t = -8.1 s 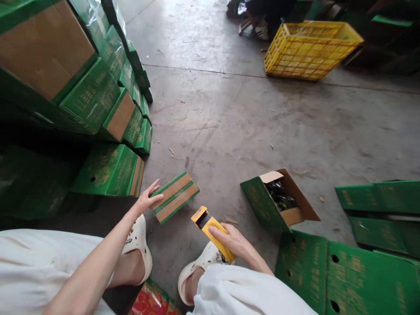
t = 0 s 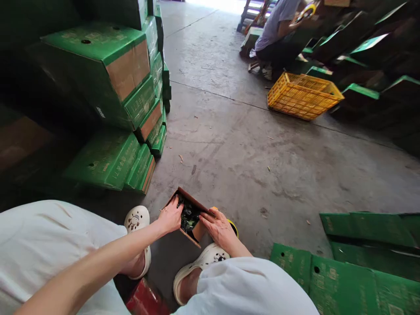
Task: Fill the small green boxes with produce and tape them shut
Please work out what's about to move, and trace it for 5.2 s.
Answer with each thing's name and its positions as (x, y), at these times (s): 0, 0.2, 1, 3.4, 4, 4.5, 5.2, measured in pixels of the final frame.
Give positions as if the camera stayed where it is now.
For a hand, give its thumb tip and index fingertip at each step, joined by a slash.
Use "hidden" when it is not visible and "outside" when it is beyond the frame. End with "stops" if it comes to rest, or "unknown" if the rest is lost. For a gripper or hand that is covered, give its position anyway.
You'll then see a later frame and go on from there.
left hand: (179, 217)/(182, 205) (180, 220)/(182, 209) (180, 221)/(184, 207) (172, 218)/(170, 207) (170, 212)/(169, 202) (174, 203)/(172, 203) (172, 210)/(171, 200)
right hand: (204, 227)/(198, 219) (205, 223)/(199, 219) (193, 224)/(191, 225) (189, 237)/(206, 227) (183, 236)/(191, 235) (189, 225)/(201, 220) (195, 220)/(195, 212)

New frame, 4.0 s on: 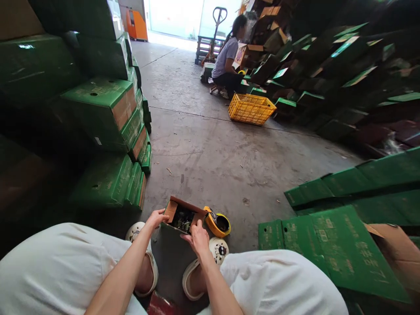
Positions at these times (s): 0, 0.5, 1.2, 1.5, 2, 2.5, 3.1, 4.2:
yellow tape dispenser: (217, 223) (217, 223) (217, 223) (217, 223) (217, 223) (217, 223) (217, 223) (213, 212)
left hand: (168, 217)/(165, 210) (170, 209)/(168, 210) (169, 217)/(167, 208) (169, 215)/(166, 206) (167, 220)/(174, 205) (171, 230)/(176, 208) (175, 229)/(180, 204) (177, 231)/(181, 206)
right hand: (184, 235)/(190, 232) (187, 224)/(196, 218) (191, 218)/(190, 212) (185, 231)/(186, 218) (177, 233)/(185, 216) (179, 234)/(184, 210) (186, 231)/(182, 207) (211, 208)/(216, 215)

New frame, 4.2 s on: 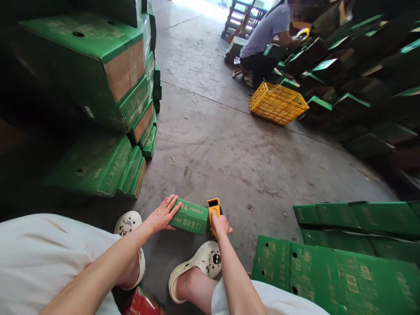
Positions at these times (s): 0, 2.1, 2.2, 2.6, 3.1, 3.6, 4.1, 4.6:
yellow tape dispenser: (215, 217) hidden (187, 206) (186, 207) (184, 207) (189, 206) (195, 210) (193, 209)
left hand: (173, 229)/(181, 204) (193, 234)/(189, 237) (189, 224)/(188, 228) (167, 191)/(170, 201) (171, 196)/(170, 198) (163, 195)/(161, 197) (155, 196)/(153, 199) (162, 197)/(161, 201)

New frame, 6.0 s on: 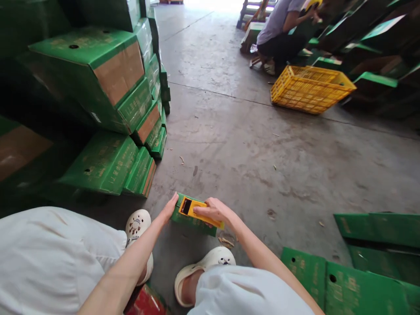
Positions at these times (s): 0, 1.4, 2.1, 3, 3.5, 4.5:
small green produce box: hidden (195, 214) (197, 214) (198, 217) (197, 216) (203, 206)
yellow tape dispenser: (200, 212) (217, 221) (224, 229) (250, 243) (232, 232) (222, 225)
right hand: (191, 212)/(204, 219) (213, 220)/(224, 225) (222, 227)/(232, 232) (244, 239)/(253, 245) (226, 228)/(229, 228) (222, 226)/(226, 232)

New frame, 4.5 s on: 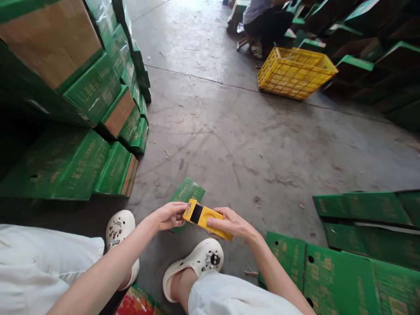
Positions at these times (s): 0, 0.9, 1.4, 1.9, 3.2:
small green produce box: (185, 201) (185, 201) (183, 204) (183, 202) (166, 186)
yellow tape dispenser: (207, 219) (219, 229) (212, 223) hidden (193, 213)
left hand: (190, 205)/(189, 208) (175, 189)/(172, 192) (172, 195)/(172, 185) (180, 219)/(177, 190) (167, 206)/(161, 179)
right hand: (206, 220)/(211, 225) (217, 226)/(221, 232) (209, 221)/(214, 227) unknown

